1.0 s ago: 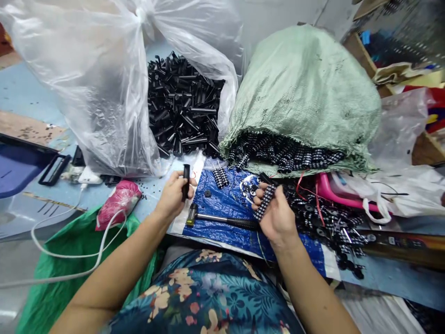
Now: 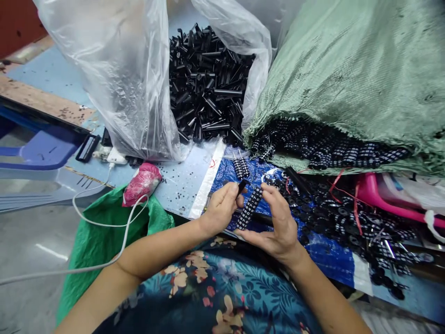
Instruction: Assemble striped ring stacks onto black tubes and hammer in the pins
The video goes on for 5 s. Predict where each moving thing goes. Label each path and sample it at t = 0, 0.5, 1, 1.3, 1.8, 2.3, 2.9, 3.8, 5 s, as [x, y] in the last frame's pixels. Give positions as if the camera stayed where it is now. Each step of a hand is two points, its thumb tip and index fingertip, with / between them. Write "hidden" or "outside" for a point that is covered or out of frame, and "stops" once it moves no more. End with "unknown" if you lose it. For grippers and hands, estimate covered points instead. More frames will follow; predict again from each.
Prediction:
small hammer with yellow tip: [245, 214] [245, 214] [241, 213] [255, 202] [221, 218] [247, 209] [239, 206] stops
striped ring stack: [249, 209] [239, 213] [199, 185] [208, 196] [208, 193] [136, 234] hidden hidden hidden
black plastic tube: [240, 188] [235, 208] [200, 182] [209, 192] [208, 190] [136, 232] hidden hidden hidden
striped ring stack: [238, 168] [238, 168] [238, 168] [238, 168] [238, 168] [238, 168] [240, 165] [204, 191] [242, 207]
left hand: [242, 185]/[247, 196] [245, 200]/[245, 202] [210, 190]/[208, 184] [216, 200]/[212, 194] [217, 200]/[208, 193] [171, 216]/[171, 211] [235, 167]/[239, 162] [214, 178]/[211, 179] [257, 198]/[250, 200]
right hand: [237, 225]/[263, 190] [232, 232]/[254, 200] [243, 217]/[243, 206] [258, 213]/[252, 203] [228, 223]/[222, 214] [249, 208]/[250, 199] [291, 209]/[289, 203] [226, 188]/[220, 186] [328, 259]/[324, 246]

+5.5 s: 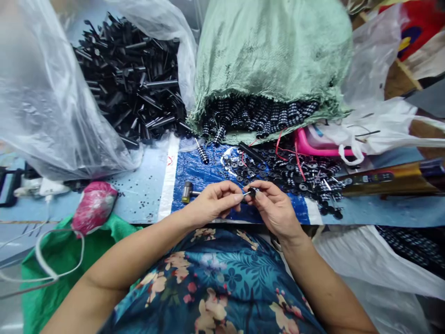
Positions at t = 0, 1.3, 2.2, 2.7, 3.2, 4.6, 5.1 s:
striped ring stack: [233, 199] [223, 201] [223, 203] [224, 200] [201, 187] [211, 191] [247, 193]
black plastic tube: [251, 153] [251, 153] [251, 153] [251, 153] [251, 153] [251, 153] [236, 166]
small black ring: [252, 193] [243, 197] [244, 198] [237, 199] hidden hidden hidden
left hand: [246, 196]/[243, 199] [236, 203]/[233, 206] [237, 206]/[237, 203] [238, 204]/[236, 194] [201, 170]/[206, 170] [215, 181]/[217, 185] [251, 156]/[250, 157]
right hand: [255, 192]/[249, 186] [243, 200]/[241, 192] [244, 200]/[242, 192] [236, 207]/[236, 198] [240, 179]/[232, 175] [213, 199]/[217, 173] [239, 210]/[260, 173]

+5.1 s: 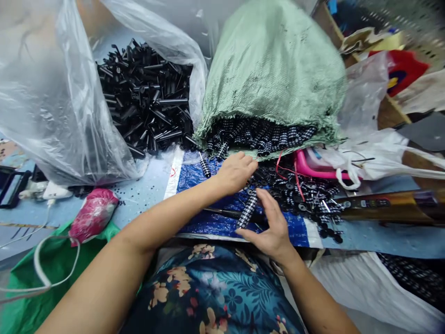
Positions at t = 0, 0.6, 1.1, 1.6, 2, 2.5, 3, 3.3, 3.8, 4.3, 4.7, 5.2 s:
small hammer with yellow tip: [227, 213] [227, 213] [227, 213] [227, 213] [224, 194] [194, 221] [216, 207] [229, 212] stops
striped ring stack: [247, 211] [233, 214] [211, 212] [198, 210] [179, 198] [178, 197] hidden hidden hidden hidden hidden hidden
black plastic tube: [236, 185] [215, 203] [208, 199] [194, 207] [179, 195] [178, 194] hidden hidden hidden hidden hidden hidden
striped ring stack: [206, 168] [206, 168] [206, 168] [206, 168] [206, 168] [206, 168] [206, 168] [200, 178] [189, 197] [203, 206] [221, 203] [222, 205]
small black ring: hidden hidden hidden hidden hidden hidden hidden hidden hidden [248, 176] [234, 187] [235, 192]
left hand: [252, 174]/[251, 175] [218, 191]/[213, 198] [211, 193]/[216, 198] [199, 202]/[199, 199] [183, 203]/[179, 199] [185, 203]/[177, 198] [105, 261]/[104, 245] [179, 187]/[181, 189] [198, 179]/[201, 184] [212, 188]/[212, 195] [231, 191]/[230, 202] [230, 195]/[229, 206]
right hand: [239, 227]/[261, 193] [225, 234]/[245, 193] [209, 228]/[222, 196] [197, 230]/[208, 192] [219, 206]/[213, 197] [186, 226]/[184, 220] [206, 204]/[204, 193] [204, 178]/[193, 165] [257, 186]/[254, 177] [250, 182]/[251, 180] [236, 187]/[234, 183] [234, 195]/[233, 186]

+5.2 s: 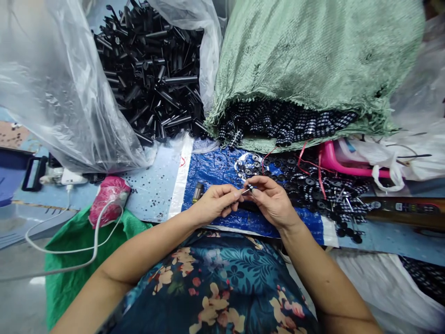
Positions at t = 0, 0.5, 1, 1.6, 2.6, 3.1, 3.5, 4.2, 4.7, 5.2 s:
striped ring stack: [233, 197] [230, 196] [236, 197] [247, 203] [237, 195] [245, 203] [246, 202] [232, 196] [245, 195] [239, 196]
small black ring: hidden hidden hidden [280, 192] [283, 186] [269, 196] [266, 199] hidden hidden hidden
left hand: [245, 192]/[242, 202] [243, 180]/[242, 186] [257, 191]/[251, 195] [272, 203]/[263, 206] [258, 191]/[256, 186] [269, 202]/[263, 203] [268, 205]/[261, 206] [245, 186]/[243, 189] [249, 197]/[243, 202] [247, 184]/[248, 186]
right hand: [249, 192]/[247, 181] [275, 191]/[271, 189] [276, 194]/[272, 188] [286, 192]/[286, 192] [280, 193]/[277, 185] [278, 196]/[268, 188] [268, 204]/[263, 193] [273, 180]/[273, 171] [260, 190]/[249, 184] [234, 213]/[254, 179]

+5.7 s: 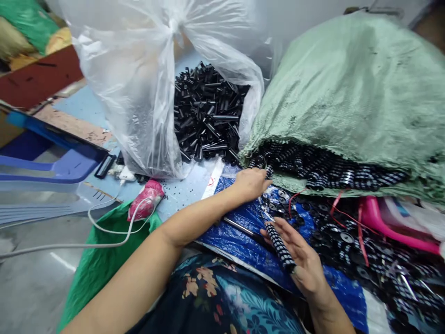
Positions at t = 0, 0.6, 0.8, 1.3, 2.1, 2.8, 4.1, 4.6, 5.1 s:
small hammer with yellow tip: [249, 233] [249, 233] [249, 233] [249, 233] [249, 233] [234, 229] [254, 234] stops
striped ring stack: [280, 247] [267, 229] [261, 228] [239, 226] [220, 203] [218, 203] hidden hidden hidden
black plastic tube: hidden hidden [222, 181] [218, 203] [222, 200] [219, 200] hidden hidden hidden
left hand: [271, 181]/[262, 180] [209, 149]/[214, 147] [226, 182]/[229, 179] [219, 201]/[222, 207] [227, 206]/[224, 203] [221, 212]/[215, 203] [170, 271]/[152, 277] [215, 128]/[208, 117] [212, 149]/[214, 146]
right hand: [288, 263]/[277, 221] [270, 243]/[262, 217] unknown

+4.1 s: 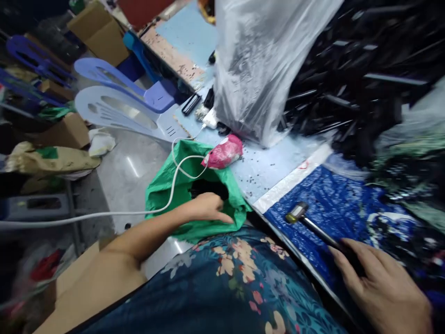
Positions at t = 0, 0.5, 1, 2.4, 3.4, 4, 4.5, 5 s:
small hammer with yellow tip: [335, 245] [342, 247] [338, 244] [338, 244] [338, 244] [338, 244] [338, 244] [370, 241]
striped ring stack: hidden hidden hidden [410, 231] [411, 220] [375, 227] [361, 225] [295, 191]
black plastic tube: hidden hidden hidden [303, 156] [379, 212] [368, 219] [357, 218] [298, 188]
left hand: [237, 226]/[219, 220] [376, 84]/[370, 62] [334, 120]/[334, 115] [310, 161]/[309, 163] [420, 242]/[380, 229] [406, 222]/[384, 217] [391, 221]/[365, 220] [297, 199]/[293, 191]
right hand: [338, 253]/[345, 239] [366, 252]/[357, 243] outside/[443, 238] outside/[400, 216] [427, 235]/[428, 204] [336, 235]/outside [323, 234]/[424, 222] [364, 251]/[362, 235]

